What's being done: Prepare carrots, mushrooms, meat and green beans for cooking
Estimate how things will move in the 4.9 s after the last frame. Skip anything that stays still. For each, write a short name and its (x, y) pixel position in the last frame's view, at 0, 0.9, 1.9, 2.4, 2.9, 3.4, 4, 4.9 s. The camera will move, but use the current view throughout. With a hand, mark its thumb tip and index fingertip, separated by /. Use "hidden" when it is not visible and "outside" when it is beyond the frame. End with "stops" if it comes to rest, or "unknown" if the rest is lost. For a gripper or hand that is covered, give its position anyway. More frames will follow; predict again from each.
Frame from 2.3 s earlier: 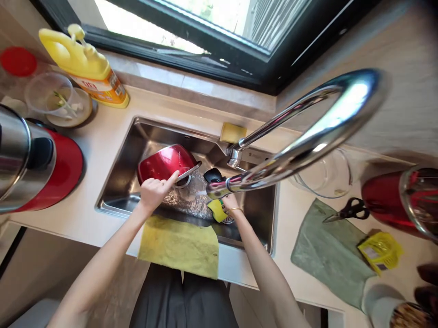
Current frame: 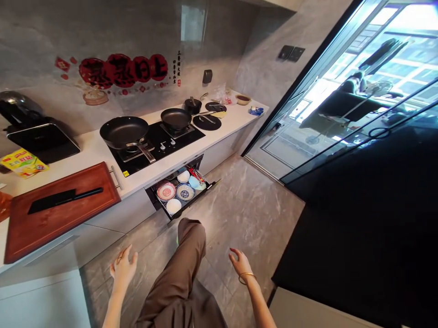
blue plastic tray: (256, 111) (256, 111) (248, 135) (244, 147) (230, 183) (207, 198) (161, 257) outside
white mushrooms: hidden (269, 99) (276, 99) (278, 99) (271, 134) (257, 196) outside hidden
clear plastic wrap: hidden hidden hidden (263, 121) (261, 158) (238, 180) (180, 296) hidden
left hand: (133, 251)/(131, 244) (204, 180)/(202, 177) (256, 139)/(254, 139) (270, 124)/(260, 118) (270, 160)/(260, 156) (244, 187)/(239, 187) (192, 280)/(190, 280) unknown
right hand: (231, 253)/(229, 249) (246, 192)/(244, 190) unknown

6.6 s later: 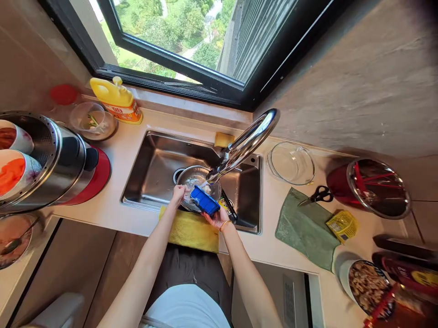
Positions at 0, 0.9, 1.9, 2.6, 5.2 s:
blue plastic tray: (205, 200) (185, 199) (182, 201) (184, 198) outside
clear plastic wrap: (189, 191) (180, 191) hidden (185, 180) hidden
left hand: (188, 185)/(185, 187) (177, 190)/(181, 192) (177, 192)/(180, 187) (185, 195)/(181, 182) outside
right hand: (214, 204)/(207, 205) (190, 208)/(187, 205) (183, 193)/(182, 188) (187, 187)/(180, 187) outside/(2, 320)

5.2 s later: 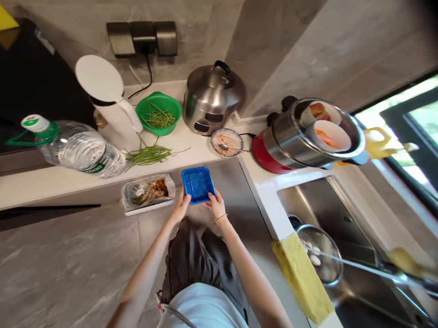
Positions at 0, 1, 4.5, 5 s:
blue plastic tray: (198, 184) (357, 288) (359, 280) (356, 270)
left hand: (188, 193)/(184, 183) (340, 280)/(338, 289) (354, 270)/(357, 267) (341, 254)/(345, 248)
right hand: (209, 193)/(209, 188) (380, 305)/(366, 291) (381, 295)/(371, 288) unknown

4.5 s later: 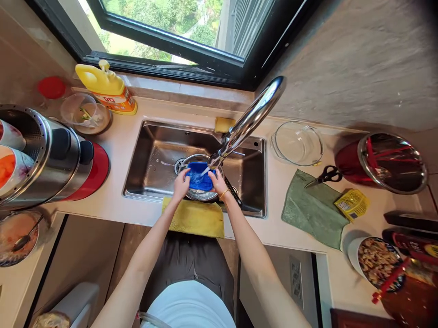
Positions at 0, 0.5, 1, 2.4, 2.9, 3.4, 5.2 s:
blue plastic tray: (199, 177) (193, 173) (186, 170) (213, 181) (190, 169) (209, 175) (284, 182)
left hand: (189, 177)/(191, 170) (172, 182)/(173, 172) (172, 178)/(167, 170) (197, 167)/(207, 171) unknown

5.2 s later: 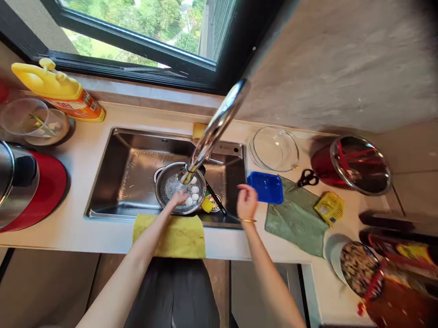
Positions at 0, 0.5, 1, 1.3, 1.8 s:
white mushrooms: (193, 192) (193, 192) (181, 178) stops
left hand: (192, 191)/(189, 193) (182, 184)/(179, 192) (175, 176)/(174, 179) (182, 185)/(181, 179) (178, 177)/(182, 184)
right hand: (243, 189)/(241, 185) (180, 182)/(179, 180) (174, 172)/(170, 172) (181, 174)/(174, 176) (178, 174)/(172, 182)

